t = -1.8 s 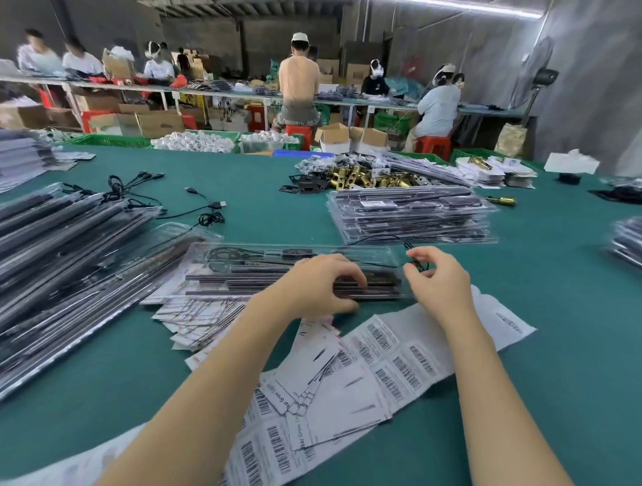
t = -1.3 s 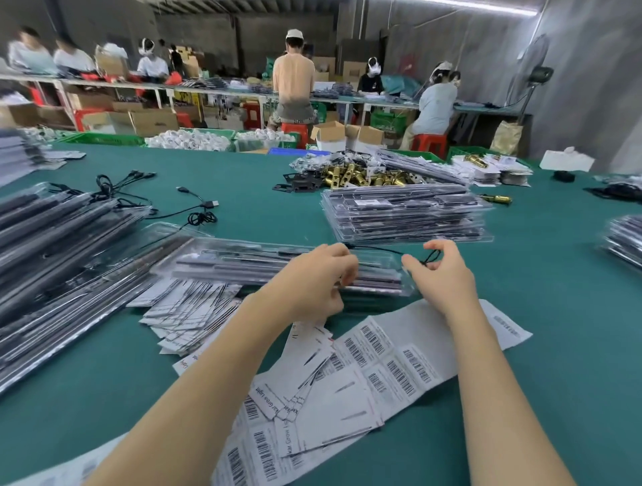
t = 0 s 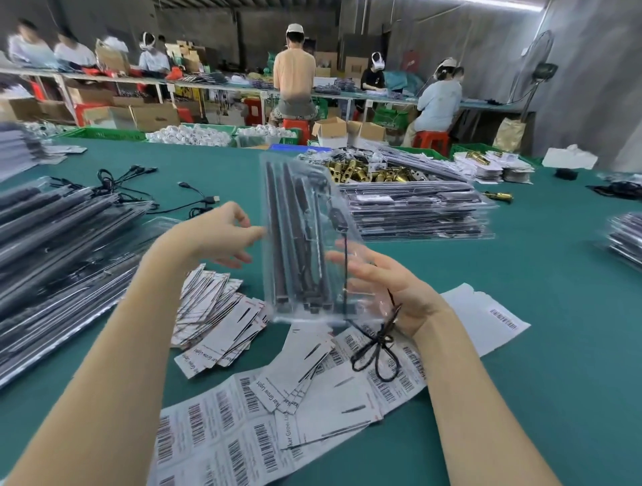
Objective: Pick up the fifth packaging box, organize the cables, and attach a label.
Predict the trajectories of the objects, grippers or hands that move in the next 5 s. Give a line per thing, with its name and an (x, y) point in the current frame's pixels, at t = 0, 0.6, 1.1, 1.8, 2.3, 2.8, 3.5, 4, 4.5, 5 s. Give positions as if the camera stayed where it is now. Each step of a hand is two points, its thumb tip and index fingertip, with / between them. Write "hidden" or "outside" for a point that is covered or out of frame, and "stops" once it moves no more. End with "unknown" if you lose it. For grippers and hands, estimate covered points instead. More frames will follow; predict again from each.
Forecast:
clear plastic blister package with black rods: (306, 238) (391, 234) (402, 269) stops
bundled black cable: (376, 346) (302, 277) (291, 272) (291, 286) (288, 289) (291, 287) (288, 298) (294, 304) (320, 266) (313, 238)
left hand: (269, 229)/(253, 233) (318, 262)/(298, 243) (298, 258)/(284, 255) (282, 275)/(288, 271) (287, 265)/(295, 266) (301, 264)/(300, 266) (311, 275)/(302, 270) (306, 289)/(302, 279) (313, 252)/(302, 251) (313, 247)/(310, 240)
right hand: (341, 264)/(332, 240) (357, 259)/(364, 276) (352, 290)/(348, 265) (309, 269)/(307, 271) (291, 268)/(313, 263) (299, 267)/(306, 269) (299, 264)/(309, 267) (296, 258)/(310, 256) (312, 272)/(321, 261) (331, 233)/(339, 230)

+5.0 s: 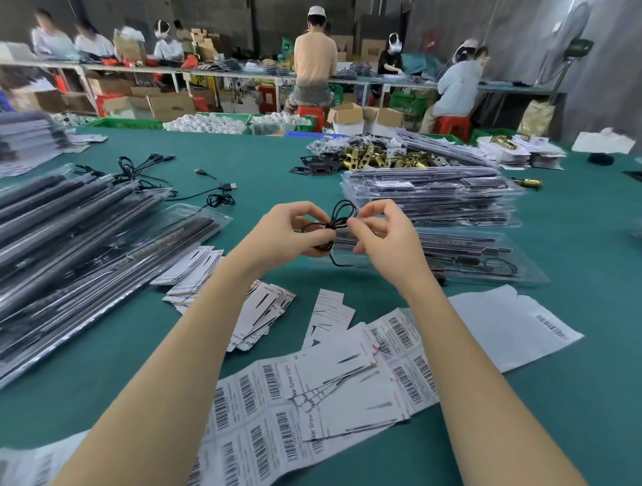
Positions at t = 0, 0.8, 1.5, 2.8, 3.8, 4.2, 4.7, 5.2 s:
bundled black cable: (332, 224) (331, 229) (364, 262) (352, 237) (348, 232) (349, 227) (349, 238) (340, 233)
left hand: (332, 233)/(329, 226) (338, 226)/(323, 223) (367, 266)/(365, 259) (342, 234)/(354, 228) (336, 231)/(343, 228) (337, 224)/(348, 220) (352, 222)/(350, 225) (350, 243)/(348, 222)
right hand: (351, 219)/(359, 216) (343, 244)/(338, 235) (363, 232)/(356, 251) (366, 257)/(375, 262) (355, 247)/(359, 220) (353, 244)/(354, 220) (352, 242)/(356, 235) (353, 243)/(359, 222)

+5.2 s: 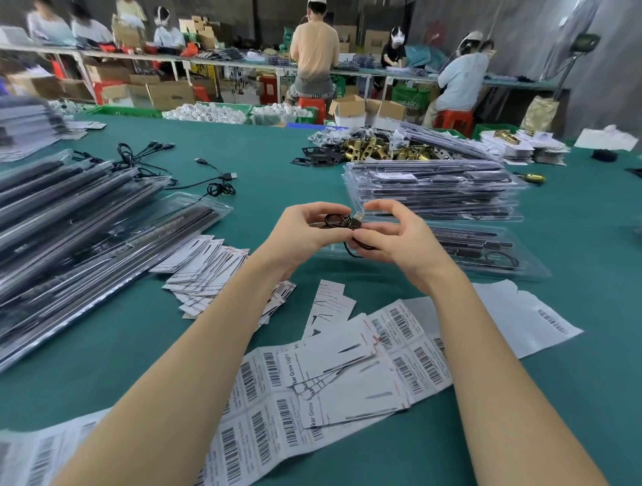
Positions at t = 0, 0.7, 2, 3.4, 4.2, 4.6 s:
bundled black cable: (342, 223) (335, 226) (344, 237) (347, 237) (350, 256) (354, 256)
left hand: (352, 234)/(350, 213) (358, 235)/(349, 226) (351, 222)/(355, 212) (309, 237)/(306, 239) (338, 240)/(330, 251) (350, 237)/(352, 242)
right hand: (355, 234)/(362, 213) (348, 239)/(361, 233) (352, 240)/(344, 224) (362, 240)/(352, 225) (375, 255)/(366, 241) (377, 249)/(374, 259)

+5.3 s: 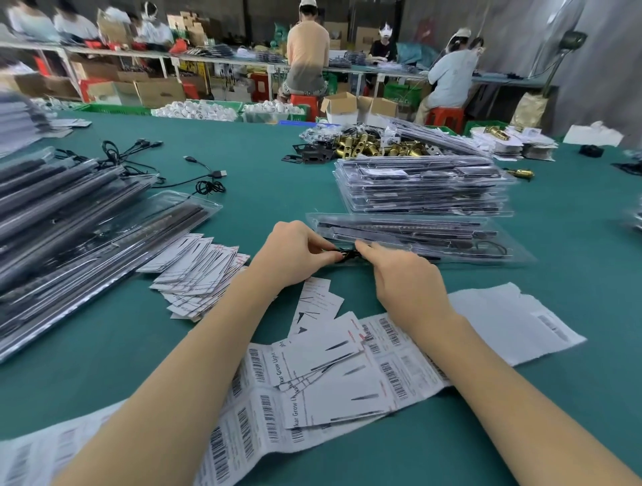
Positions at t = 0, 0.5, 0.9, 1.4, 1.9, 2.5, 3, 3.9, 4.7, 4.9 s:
bundled black cable: (348, 255) (352, 251) (355, 250) (358, 247) (360, 251) (356, 259) (362, 255) hidden (358, 256) (359, 256)
white product card: hidden hidden hidden hidden hidden (330, 311) (344, 297) (369, 255) (356, 246) (353, 244)
left hand: (342, 251)/(336, 248) (338, 248)/(344, 240) (347, 251)/(357, 235) (339, 242)/(359, 224) (346, 249)/(360, 242) (345, 260)/(372, 261) (352, 254)/(368, 245) (347, 254)/(351, 265) (345, 258)/(359, 256) (345, 257)/(361, 257)
right hand: (383, 262)/(357, 232) (379, 266)/(373, 251) (358, 270)/(363, 241) (354, 277)/(360, 247) (372, 266)/(364, 246) (338, 299)/(343, 291) (348, 298)/(362, 285) (392, 265)/(391, 264) (382, 244)/(379, 247) (381, 246)/(381, 252)

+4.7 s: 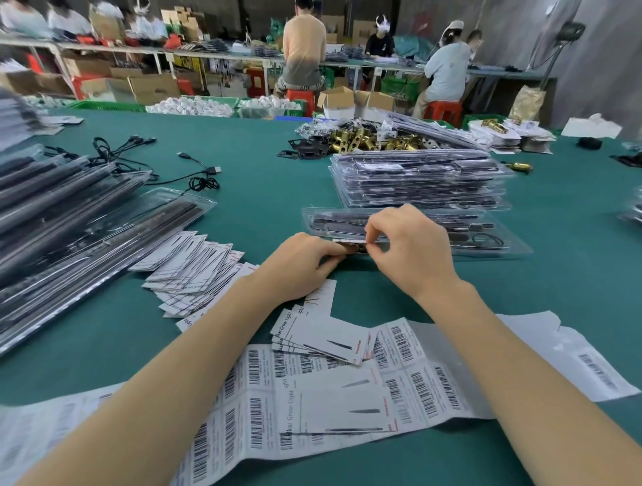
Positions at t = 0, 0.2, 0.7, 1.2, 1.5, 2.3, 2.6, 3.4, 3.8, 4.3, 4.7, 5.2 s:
clear plastic blister package with black rods: (413, 231) (413, 231) (412, 230) (413, 230) (413, 231) (415, 231) (414, 231) (416, 232) (419, 216) (408, 215) (407, 215) (383, 223)
bundled black cable: (354, 252) (355, 252) (354, 257) (350, 254) (347, 252) (342, 250) (338, 249) hidden hidden hidden hidden hidden
white product card: (351, 241) (349, 240) (349, 239) (356, 235) (356, 237) (357, 237) (357, 236) (353, 241) (357, 238) (349, 240) (348, 240) (330, 236)
left hand: (340, 254)/(355, 252) (341, 253)/(357, 252) (343, 256)/(358, 251) (344, 253)/(360, 248) (346, 258)/(345, 252) (329, 251)/(319, 240) (330, 254)/(322, 242) (315, 237)/(310, 230) (310, 235)/(313, 223) (302, 239)/(311, 235) (299, 240)/(310, 235) (287, 242)/(287, 235)
right hand: (378, 239)/(375, 242) (377, 241)/(377, 247) (364, 244)/(363, 250) (366, 256)/(357, 250) (368, 257)/(359, 249) (367, 259)/(353, 242) (362, 265)/(341, 245) (362, 255)/(359, 254) (352, 270)/(349, 259) (348, 271)/(343, 267) (346, 272)/(342, 268) (383, 254)/(384, 246)

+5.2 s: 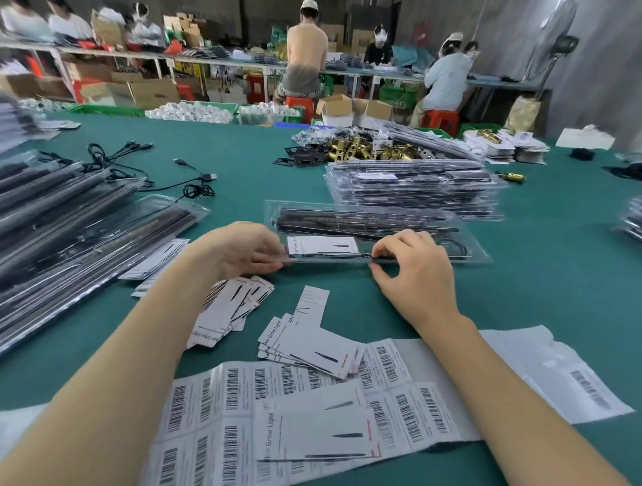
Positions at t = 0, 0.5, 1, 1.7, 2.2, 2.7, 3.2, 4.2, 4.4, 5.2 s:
clear plastic blister package with black rods: (375, 233) (372, 245) (371, 252) (335, 235) (315, 202) (301, 150) (338, 187) (381, 246) stops
white product card: (322, 246) (308, 245) (303, 251) (279, 227) hidden hidden hidden hidden hidden hidden
long barcode label sheet: (309, 412) (309, 412) (309, 412) (309, 412) (309, 412) (309, 412) (309, 412) (309, 412) (309, 412) (299, 362)
left hand: (280, 251)/(280, 244) (262, 246)/(259, 249) (254, 252)/(257, 253) (239, 208)/(247, 214) (201, 145)/(218, 161) (250, 173)/(247, 191) (318, 224)/(325, 206) (300, 216)/(298, 214) (349, 235)/(345, 239) (349, 261)/(342, 280)
right hand: (375, 264)/(376, 256) (363, 264)/(362, 255) (384, 271)/(380, 260) (377, 263)/(384, 246) (396, 240)/(407, 231) (399, 193)/(413, 197) (363, 225)/(364, 233) (370, 262)/(374, 285) (353, 266)/(358, 286) (347, 312)/(355, 297)

